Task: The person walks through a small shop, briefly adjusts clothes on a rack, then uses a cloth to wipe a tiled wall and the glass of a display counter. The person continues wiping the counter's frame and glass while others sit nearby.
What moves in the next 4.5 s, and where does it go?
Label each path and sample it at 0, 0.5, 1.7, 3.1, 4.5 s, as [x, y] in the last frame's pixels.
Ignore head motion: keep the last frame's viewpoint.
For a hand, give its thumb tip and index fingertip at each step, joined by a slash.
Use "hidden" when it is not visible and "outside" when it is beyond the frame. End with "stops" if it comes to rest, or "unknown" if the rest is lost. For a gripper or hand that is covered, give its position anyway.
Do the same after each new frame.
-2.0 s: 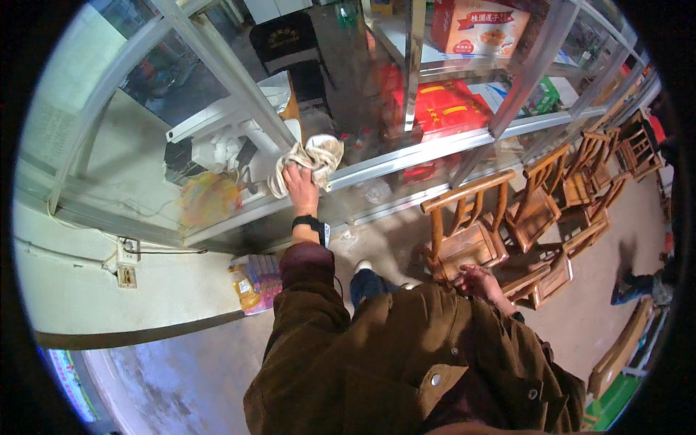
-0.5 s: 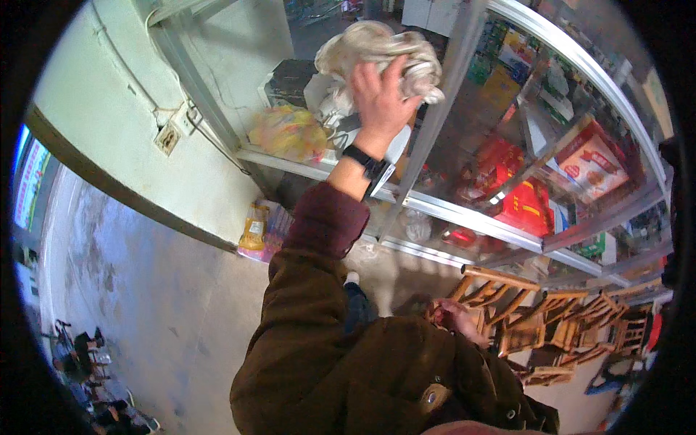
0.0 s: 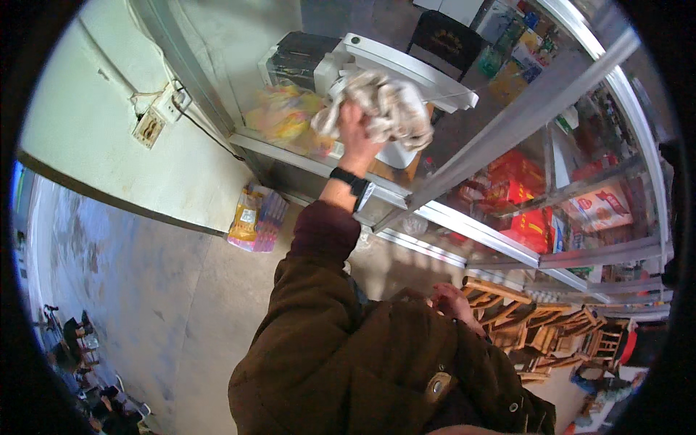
off-white cleaning cloth: [381, 109] [298, 159] [412, 176] [241, 150] [365, 62]
left hand: [392, 121]/[373, 98] [302, 154]/[296, 159] [427, 185]/[408, 171] [250, 157]/[239, 156] [370, 81]/[359, 56]
right hand: [442, 288]/[434, 286] [425, 256]/[418, 255] [461, 257]/[455, 259] [348, 205]/[346, 211] [387, 214]/[382, 216]

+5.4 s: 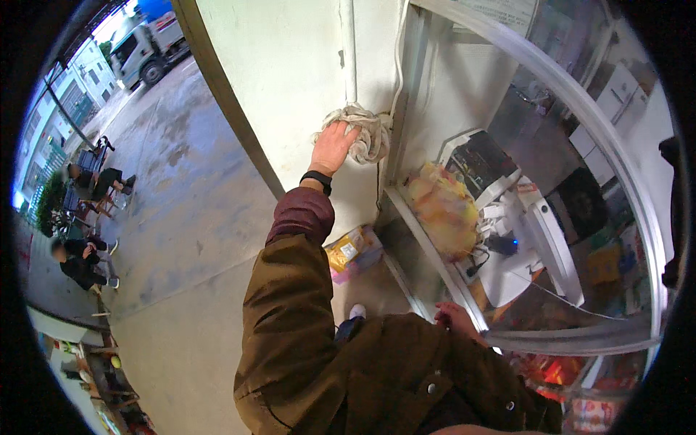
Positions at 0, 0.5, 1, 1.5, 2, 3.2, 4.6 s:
off-white cleaning cloth: [359, 133] [271, 208] [334, 138] [474, 298] [401, 431] outside hidden
left hand: [346, 141]/[356, 128] [277, 212]/[278, 193] [332, 153]/[330, 135] [487, 282]/[478, 276] [411, 416]/[412, 408] outside unknown
right hand: [442, 305]/[436, 306] [436, 304]/[430, 305] [430, 301]/[424, 299] [465, 346]/[455, 342] outside outside unknown

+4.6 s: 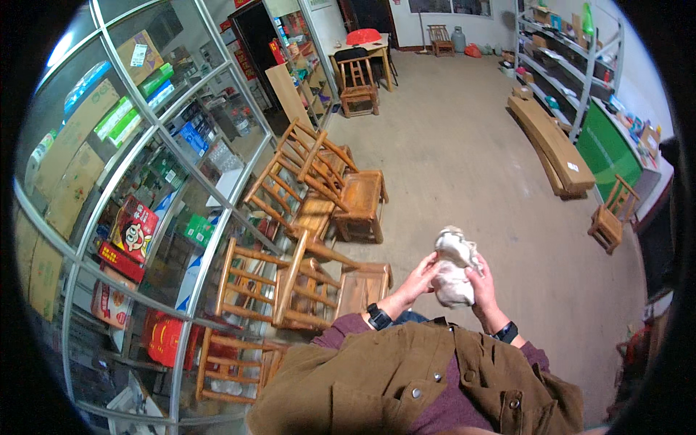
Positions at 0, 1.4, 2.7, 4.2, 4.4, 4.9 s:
off-white cleaning cloth: [454, 266] [392, 83] [320, 35] [282, 26] [278, 20] [279, 43]
left hand: [438, 265]/[437, 255] [392, 87]/[385, 84] [324, 72]/[320, 75] [292, 53]/[291, 56] [293, 43]/[291, 45] [302, 56]/[302, 57]
right hand: [467, 271]/[473, 253] [396, 79]/[394, 74] [322, 34]/[318, 30] [286, 28]/[284, 22] [277, 15]/[277, 8] [282, 48]/[280, 43]

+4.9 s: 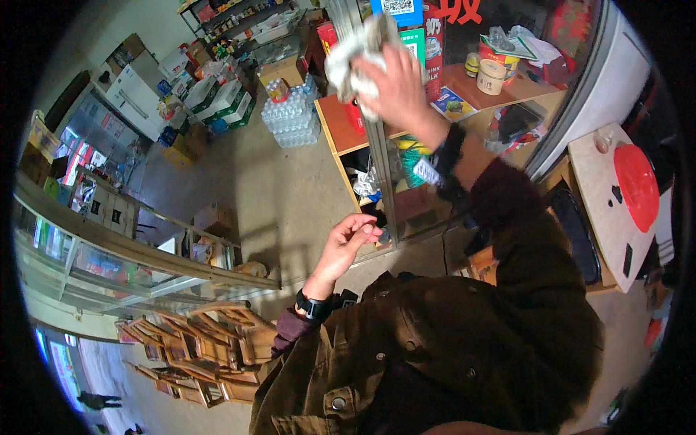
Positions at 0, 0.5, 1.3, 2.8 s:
off-white cleaning cloth: [359, 60] [394, 224] hidden outside
left hand: [370, 226]/[376, 221] [344, 259]/[349, 254] [310, 248]/[316, 244] [408, 159]/[409, 162]
right hand: [363, 92]/[355, 61] [389, 217]/[383, 206] unknown

